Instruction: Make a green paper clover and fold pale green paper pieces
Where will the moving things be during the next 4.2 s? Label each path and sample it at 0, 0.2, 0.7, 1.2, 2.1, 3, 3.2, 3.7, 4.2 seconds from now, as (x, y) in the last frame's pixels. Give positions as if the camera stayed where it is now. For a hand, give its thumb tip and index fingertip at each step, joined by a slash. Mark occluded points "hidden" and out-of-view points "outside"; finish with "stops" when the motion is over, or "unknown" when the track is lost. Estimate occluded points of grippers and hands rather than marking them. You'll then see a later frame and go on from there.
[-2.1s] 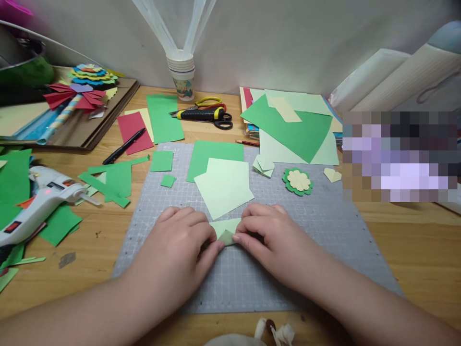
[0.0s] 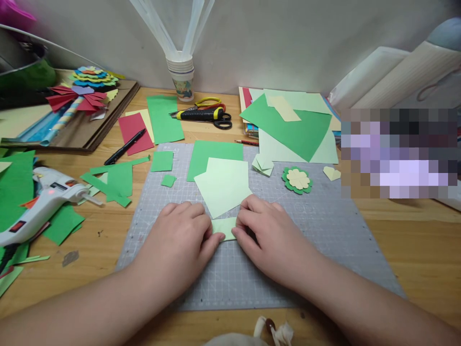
left hand: (220, 233)/(207, 243) (218, 231)/(207, 242) (216, 232)/(207, 243) (217, 233)/(215, 237) (209, 229)/(224, 232) (207, 228)/(223, 232) (209, 229)/(223, 233) (217, 224)/(227, 230) (224, 229)/(225, 234)
right hand: (236, 225)/(242, 236) (237, 225)/(242, 236) (236, 226)/(242, 236) (236, 226)/(241, 235) (235, 269)/(221, 249) (243, 265)/(231, 238) (251, 262)/(242, 238) (232, 240)/(235, 237) (242, 225)/(241, 233)

